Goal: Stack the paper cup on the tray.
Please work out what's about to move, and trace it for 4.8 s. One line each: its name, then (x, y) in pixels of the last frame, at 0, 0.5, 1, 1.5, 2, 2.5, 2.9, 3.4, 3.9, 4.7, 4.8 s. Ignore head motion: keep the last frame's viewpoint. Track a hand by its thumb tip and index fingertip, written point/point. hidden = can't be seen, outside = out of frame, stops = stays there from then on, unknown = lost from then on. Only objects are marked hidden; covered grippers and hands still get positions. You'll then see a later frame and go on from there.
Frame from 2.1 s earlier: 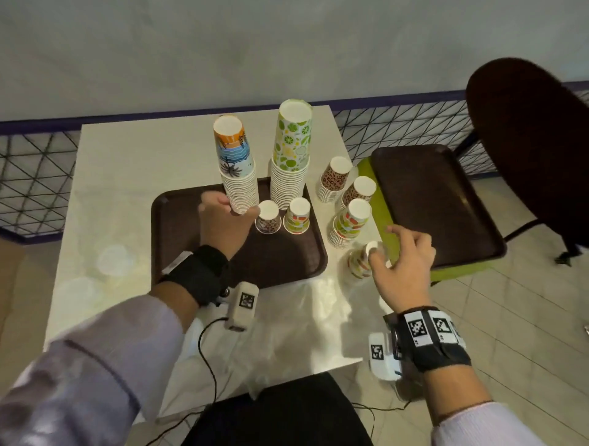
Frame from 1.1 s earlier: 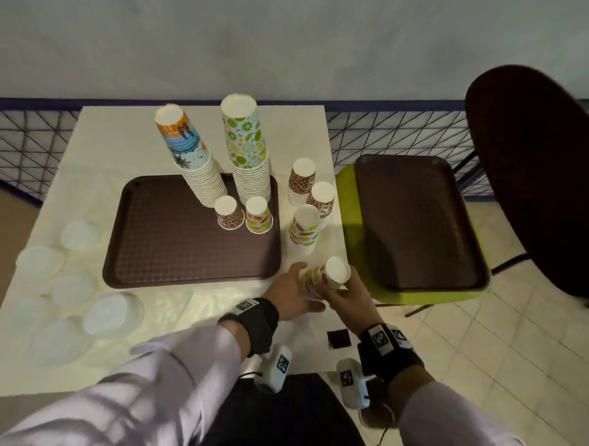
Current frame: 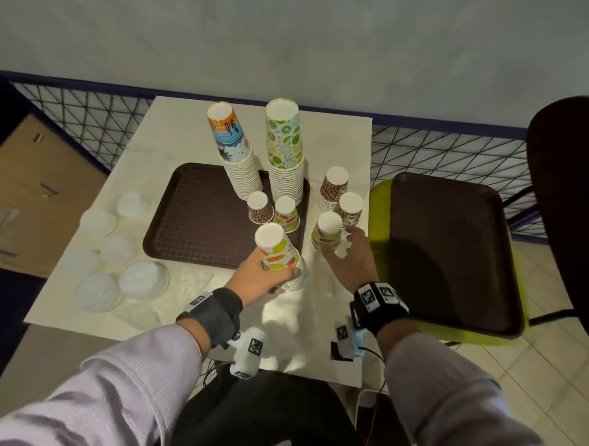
stack of colorful striped paper cups: (278, 252) (268, 253) (257, 251) (232, 244) (205, 223) (214, 195) (254, 174) (278, 184) stops
stack of colorful striped paper cups: (327, 232) (326, 241) (304, 241) (308, 215) (283, 196) (281, 207) (284, 219) stops
stack of leopard-print paper cups: (348, 211) (348, 211) (348, 211) (348, 211) (348, 211) (348, 211) (348, 211) (347, 212) (344, 213) (342, 218) (338, 219)
left hand: (298, 271)/(290, 254) (285, 268)/(278, 254) (276, 265)/(268, 249) (253, 255)/(247, 241) (223, 234)/(223, 223) (236, 211)/(227, 191) (272, 192)/(262, 169) (293, 202)/(282, 179) (299, 206)/(282, 184) (330, 237)/(317, 213) (338, 233)/(322, 201)
right hand: (322, 249)/(346, 230) (311, 251)/(337, 226) (302, 261)/(312, 227) (290, 233)/(318, 201) (268, 208)/(296, 182) (268, 219)/(298, 199) (312, 239)/(320, 227) (333, 226)/(365, 210) (326, 223)/(352, 206) (327, 236)/(343, 213) (328, 241)/(338, 213)

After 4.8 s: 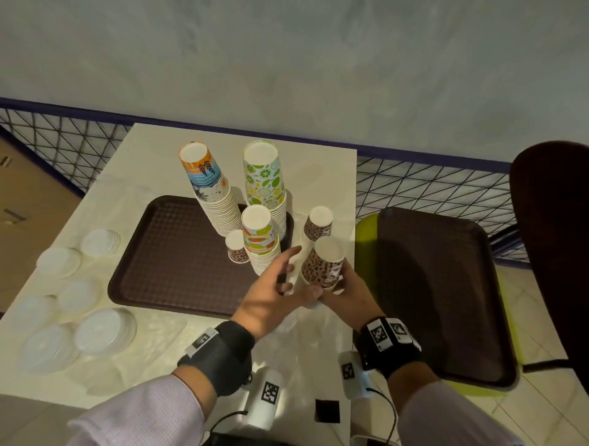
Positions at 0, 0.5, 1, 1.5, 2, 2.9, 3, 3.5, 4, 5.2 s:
stack of leopard-print paper cups: (322, 267) (281, 276) (239, 278) (207, 261) (203, 224) (228, 242) (229, 243) (215, 259) stops
stack of leopard-print paper cups: (318, 225) (318, 225) (320, 223) (311, 224) (324, 271) (282, 296) (278, 291) (214, 257) (184, 224) (220, 227)
left hand: (321, 290)/(304, 249) (302, 287)/(292, 266) (258, 290)/(248, 263) (230, 270)/(214, 248) (225, 232)/(199, 214) (244, 255)/(226, 231) (239, 258)/(219, 233) (192, 271)/(206, 243) (197, 249)/(188, 208) (225, 234)/(214, 210)
right hand: (311, 291)/(322, 260) (324, 271)/(329, 245) (298, 234)/(326, 215) (301, 237)/(320, 214) (300, 283)/(323, 261) (264, 312)/(285, 281) (258, 306)/(280, 276) (189, 279)/(213, 242) (231, 265)/(242, 241) (245, 240)/(258, 204)

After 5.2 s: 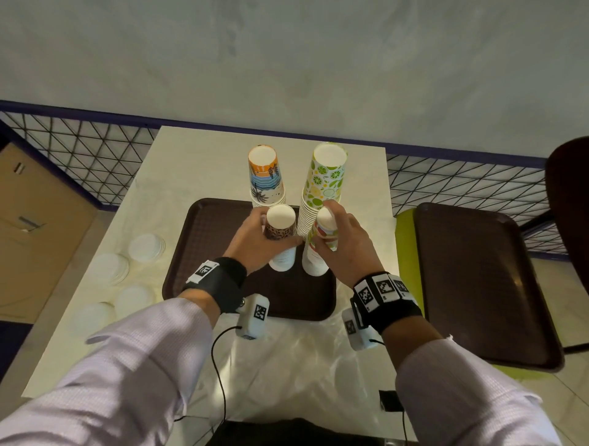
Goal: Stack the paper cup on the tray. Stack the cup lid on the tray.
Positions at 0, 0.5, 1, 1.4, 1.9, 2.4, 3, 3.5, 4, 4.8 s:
left hand: (293, 234)/(277, 211) (281, 176)/(266, 146) (278, 175)/(264, 150) (243, 154)/(208, 134) (88, 319)/(74, 303) (95, 361)/(79, 355) (117, 356)/(86, 363) (127, 356)/(99, 356) (129, 359)/(102, 363) (120, 336)/(112, 324)
right hand: (316, 240)/(327, 204) (314, 241)/(329, 203) (314, 241)/(329, 202) (318, 244)/(334, 199) (279, 314)/(274, 296) (176, 337)/(192, 313) (153, 339)/(175, 313) (151, 342)/(181, 309) (149, 350)/(173, 309) (153, 322)/(168, 301)

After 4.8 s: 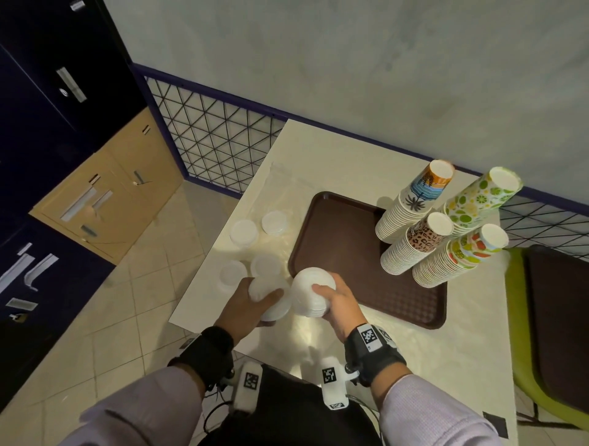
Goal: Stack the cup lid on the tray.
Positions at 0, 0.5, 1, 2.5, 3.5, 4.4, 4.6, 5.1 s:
stack of large white lids: (312, 291) (360, 286) (356, 263) (318, 248) stops
stack of large white lids: (270, 297) (294, 280) (297, 260) (283, 261) (336, 273) (354, 271) stops
left hand: (280, 293)/(265, 281) (305, 279)/(289, 263) (309, 255)/(290, 241) (294, 257)/(277, 247) (350, 270)/(334, 258) (242, 255)/(232, 253) (235, 262)/(223, 259) (228, 262)/(212, 259)
right hand: (312, 288)/(315, 274) (363, 285)/(364, 271) (357, 255)/(360, 251) (320, 245)/(330, 238) (340, 257)/(332, 265) (355, 259)/(363, 263) (353, 262)/(362, 262) (361, 260)/(371, 258)

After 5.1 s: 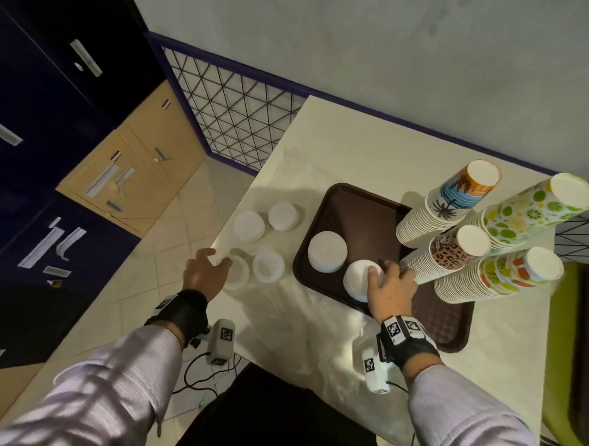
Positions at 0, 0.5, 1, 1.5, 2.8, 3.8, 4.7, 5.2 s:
stack of small translucent lids: (235, 271) (234, 272) (237, 272) (238, 273) (303, 270) (390, 295) (410, 316) (438, 315)
stack of small translucent lids: (268, 266) (268, 266) (263, 265) (261, 265) (347, 271) (393, 287) (411, 312) (439, 313)
left hand: (228, 258)/(214, 253) (239, 275)/(224, 256) (241, 277)/(228, 259) (245, 278)/(230, 260) (314, 269)/(309, 248) (395, 279)/(381, 264) (409, 310)/(396, 292) (439, 316)/(420, 306)
right hand: (373, 268)/(385, 265) (279, 262)/(277, 239) (267, 267)/(272, 250) (262, 269)/(270, 248) (359, 269)/(344, 249) (410, 286)/(391, 269) (424, 314)/(419, 302) (448, 315)/(444, 303)

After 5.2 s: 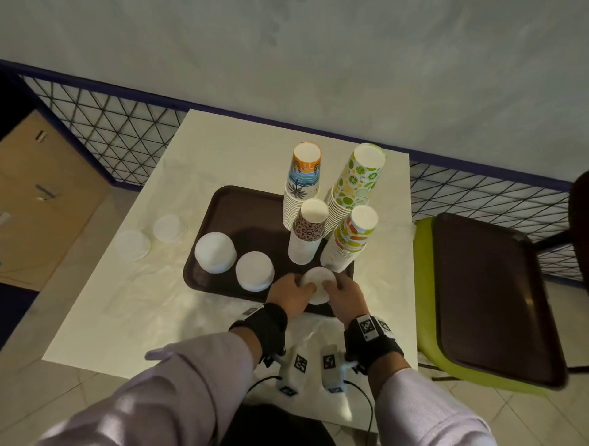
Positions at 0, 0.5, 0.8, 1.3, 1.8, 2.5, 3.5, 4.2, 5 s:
stack of small white lids: (132, 245) (132, 245) (132, 245) (132, 245) (131, 244) (131, 244) (144, 248) (116, 240) (180, 242)
stack of small white lids: (168, 228) (168, 228) (168, 228) (168, 228) (168, 228) (165, 229) (169, 231) (162, 224) (184, 237)
left hand: (316, 285)/(306, 281) (318, 288)/(309, 287) (321, 288)/(312, 287) (293, 267)/(283, 263) (128, 244)/(129, 245) (122, 242)/(109, 231) (146, 250)/(124, 243) (122, 240)/(110, 233) (175, 233)/(179, 220)
right hand: (324, 282)/(324, 274) (330, 283)/(332, 271) (334, 283)/(335, 274) (345, 291)/(343, 280) (213, 258)/(211, 250) (161, 217)/(170, 209) (156, 241)/(172, 218) (157, 214)/(158, 207) (188, 218)/(185, 216)

